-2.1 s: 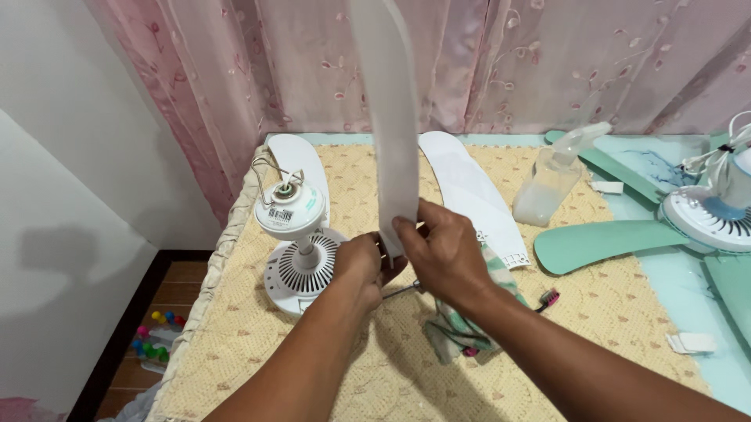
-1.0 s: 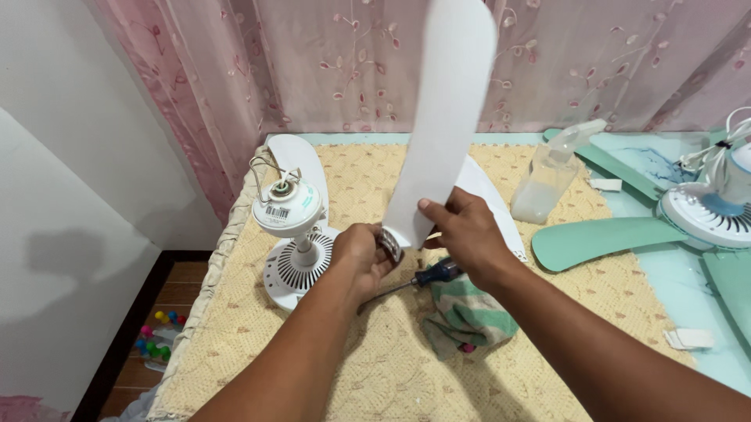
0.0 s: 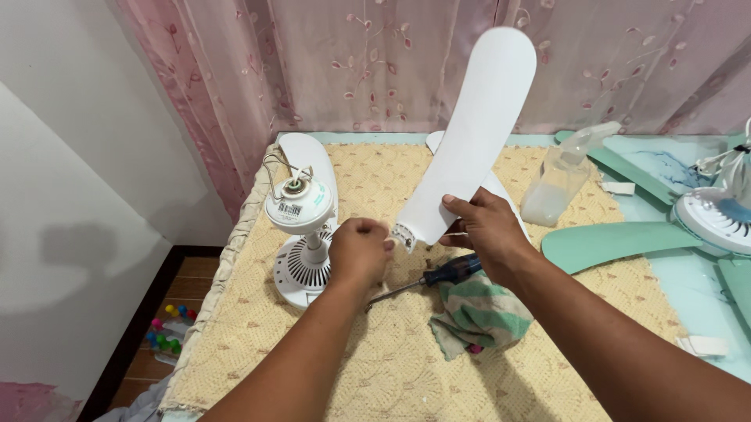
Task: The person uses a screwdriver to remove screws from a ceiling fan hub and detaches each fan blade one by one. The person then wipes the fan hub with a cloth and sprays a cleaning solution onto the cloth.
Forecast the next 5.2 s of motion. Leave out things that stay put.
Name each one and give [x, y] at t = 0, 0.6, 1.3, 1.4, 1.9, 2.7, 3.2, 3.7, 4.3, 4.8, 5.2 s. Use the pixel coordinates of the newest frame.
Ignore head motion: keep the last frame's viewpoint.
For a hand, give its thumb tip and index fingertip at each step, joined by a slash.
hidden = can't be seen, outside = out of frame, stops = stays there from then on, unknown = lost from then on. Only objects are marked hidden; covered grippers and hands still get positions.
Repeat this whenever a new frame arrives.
white fan blade: [475, 138] [480, 135] [486, 130] [486, 138] [486, 177] [488, 175] [448, 201] stops
white fan blade: [311, 161] [311, 161] [311, 161] [311, 161] [311, 161] [311, 161] [311, 161] [328, 173] [404, 200] [389, 205] [389, 205]
dark blue-handled screwdriver: [429, 278] [429, 278] [429, 278] [429, 278] [429, 278] [429, 278] [393, 288] [407, 277] [429, 259] [430, 264] [414, 238]
left hand: [386, 223]/[385, 228] [395, 225]/[407, 232] [410, 227]/[417, 240] [419, 224]/[420, 244] [410, 245]/[418, 255] [402, 237]/[391, 240] [323, 231]/[293, 238] [322, 240]/[310, 239] [309, 232]/[302, 224] [314, 239]/[303, 229] [329, 256]/[320, 259]
right hand: [448, 196]/[441, 202] [449, 190]/[441, 197] [451, 196]/[445, 204] [454, 197]/[447, 203] [483, 206]/[484, 205] [452, 229]/[457, 207] [396, 305]/[393, 287] [414, 279]/[409, 275] [445, 264]/[430, 253] [442, 267]/[435, 261] [422, 234]/[424, 237]

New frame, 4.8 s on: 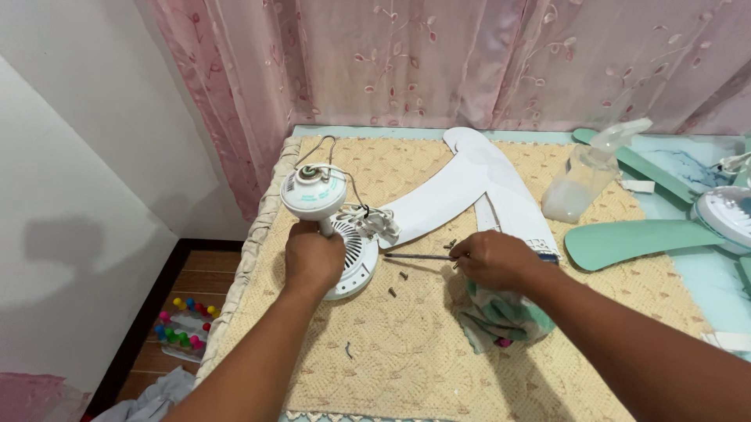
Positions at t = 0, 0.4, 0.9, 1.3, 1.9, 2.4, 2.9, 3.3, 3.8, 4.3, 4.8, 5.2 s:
white fan motor hub: [329, 229] [323, 227] [324, 219] [303, 197] [321, 232] [322, 232] [320, 234] [318, 233] [326, 244] [326, 244] [310, 225] [308, 225]
dark blue-handled screwdriver: [458, 258] [445, 231] [407, 205] [405, 193] [421, 231] [412, 229] [421, 237] [423, 235] [438, 231] [434, 227] [405, 167] [388, 166]
left hand: [335, 234]/[322, 223] [352, 249]/[341, 253] [367, 243]/[337, 214] [374, 207]/[366, 209] [326, 157]/[325, 133] [305, 131]/[308, 128] [304, 138]/[302, 145] [301, 128]/[295, 151] [331, 135]/[316, 129] [416, 241]/[409, 222] [388, 200]/[396, 183] [373, 208]/[382, 178]
right hand: [463, 263]/[455, 258] [444, 229]/[444, 234] [413, 205]/[410, 209] [408, 198]/[404, 194] [421, 231]/[423, 234] [415, 231]/[413, 230] [426, 236]/[422, 237] [436, 239]/[421, 233] [453, 245]/[452, 246] [454, 242]/[430, 224] [401, 147]/[411, 125] [384, 139]/[391, 112]

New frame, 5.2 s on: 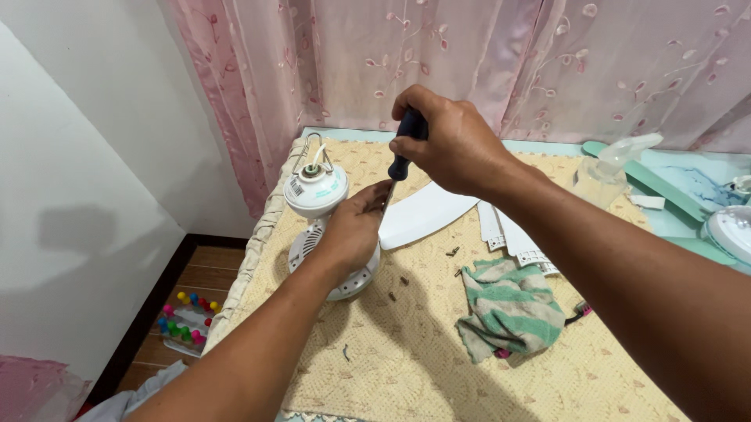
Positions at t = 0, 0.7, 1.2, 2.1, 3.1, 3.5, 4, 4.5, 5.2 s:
white fan motor hub: [319, 223] [320, 223] [317, 225] [327, 255] [331, 256] [330, 255] [330, 256] [333, 255] [326, 252]
dark blue-handled screwdriver: [398, 171] [392, 175] [389, 176] [378, 180] [378, 175] [376, 175] [381, 175] [381, 174] [376, 170]
left hand: [381, 212]/[391, 184] [378, 217]/[384, 187] [377, 215]/[380, 187] [393, 182]/[377, 176] [396, 183]/[377, 188] [397, 182]/[375, 186] [404, 184]/[376, 188] [403, 184]/[374, 183] [399, 172]/[377, 178]
right hand: [395, 145]/[403, 120] [385, 150]/[394, 126] [383, 155]/[387, 127] [354, 155]/[375, 140] [362, 131]/[371, 115] [370, 140]/[371, 123] [363, 142]/[379, 114] [361, 145]/[377, 110] [369, 140]/[379, 122]

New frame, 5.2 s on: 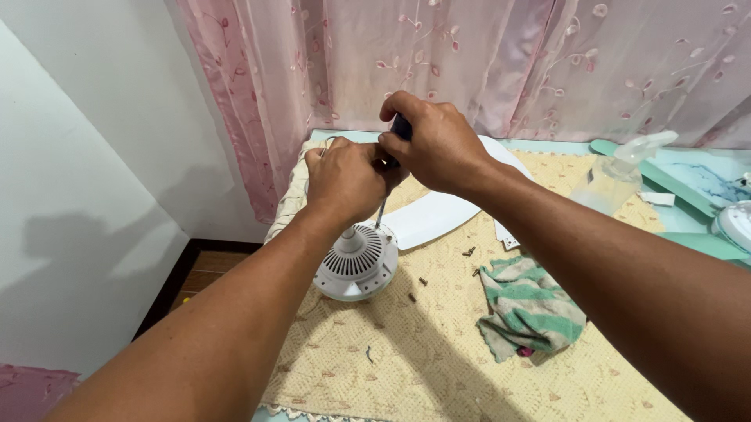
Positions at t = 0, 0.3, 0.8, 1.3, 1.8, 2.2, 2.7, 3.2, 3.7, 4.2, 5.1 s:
dark blue-handled screwdriver: [388, 168] [388, 168] [388, 167] [383, 166] [384, 168] [381, 167] [384, 168] [384, 167] [395, 150] [464, 199] [447, 267]
left hand: [411, 170]/[388, 177] [400, 175]/[389, 174] [399, 177]/[385, 173] [400, 177]/[382, 167] [403, 176]/[382, 168] [400, 180]/[380, 173] [399, 178]/[382, 170] [408, 181]/[376, 182] [399, 184]/[375, 156] [371, 199]/[306, 146] [355, 242]/[337, 234]
right hand: [382, 138]/[390, 120] [376, 134]/[391, 114] [382, 145]/[386, 127] [377, 139]/[388, 123] [373, 142]/[376, 111] [371, 144]/[369, 101] [373, 145]/[377, 108] [365, 142]/[382, 102] [393, 121]/[399, 104] [490, 210]/[495, 212] [434, 295]/[457, 250]

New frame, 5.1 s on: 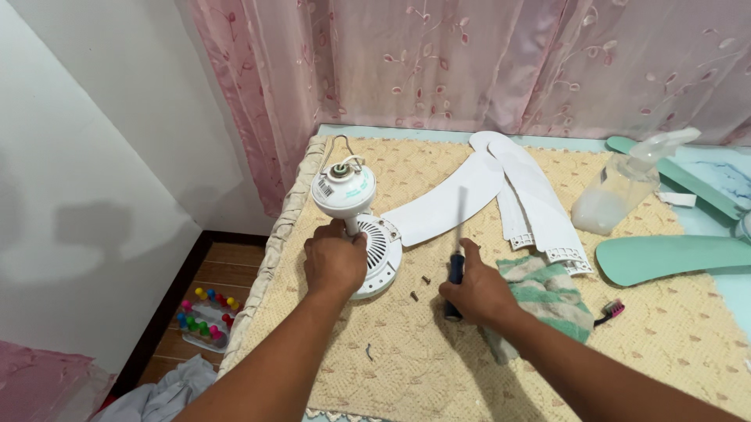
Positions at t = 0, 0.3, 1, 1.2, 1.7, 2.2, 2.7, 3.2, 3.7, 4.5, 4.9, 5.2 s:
dark blue-handled screwdriver: [458, 260] [454, 272] [424, 281] stops
right hand: [443, 288]/[468, 243] [432, 296]/[458, 263] [398, 244]/[399, 239] [393, 239]/[400, 240] [392, 237]/[397, 237] [391, 236]/[402, 242] [389, 237]/[398, 239] [389, 235]/[401, 238] [390, 239]/[402, 241] [382, 239]/[397, 238] [387, 237]/[396, 236] [387, 236]/[391, 230]

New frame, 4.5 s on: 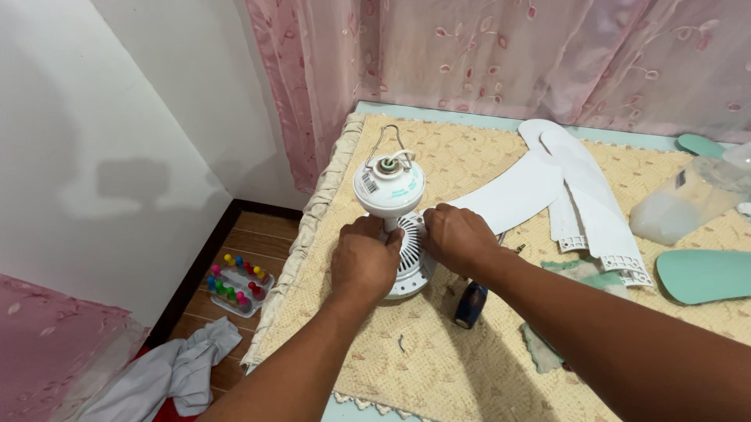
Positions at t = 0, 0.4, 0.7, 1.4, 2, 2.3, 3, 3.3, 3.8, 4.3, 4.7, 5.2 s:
right hand: [420, 233]/[436, 233] [426, 232]/[435, 231] [426, 231]/[430, 224] [458, 231]/[460, 229] [421, 221]/[426, 218] [420, 222]/[427, 222] [413, 217]/[428, 219] [413, 220]/[426, 224] [418, 220]/[431, 223] [414, 221]/[430, 226] [416, 219]/[431, 223] [422, 213]/[430, 217]

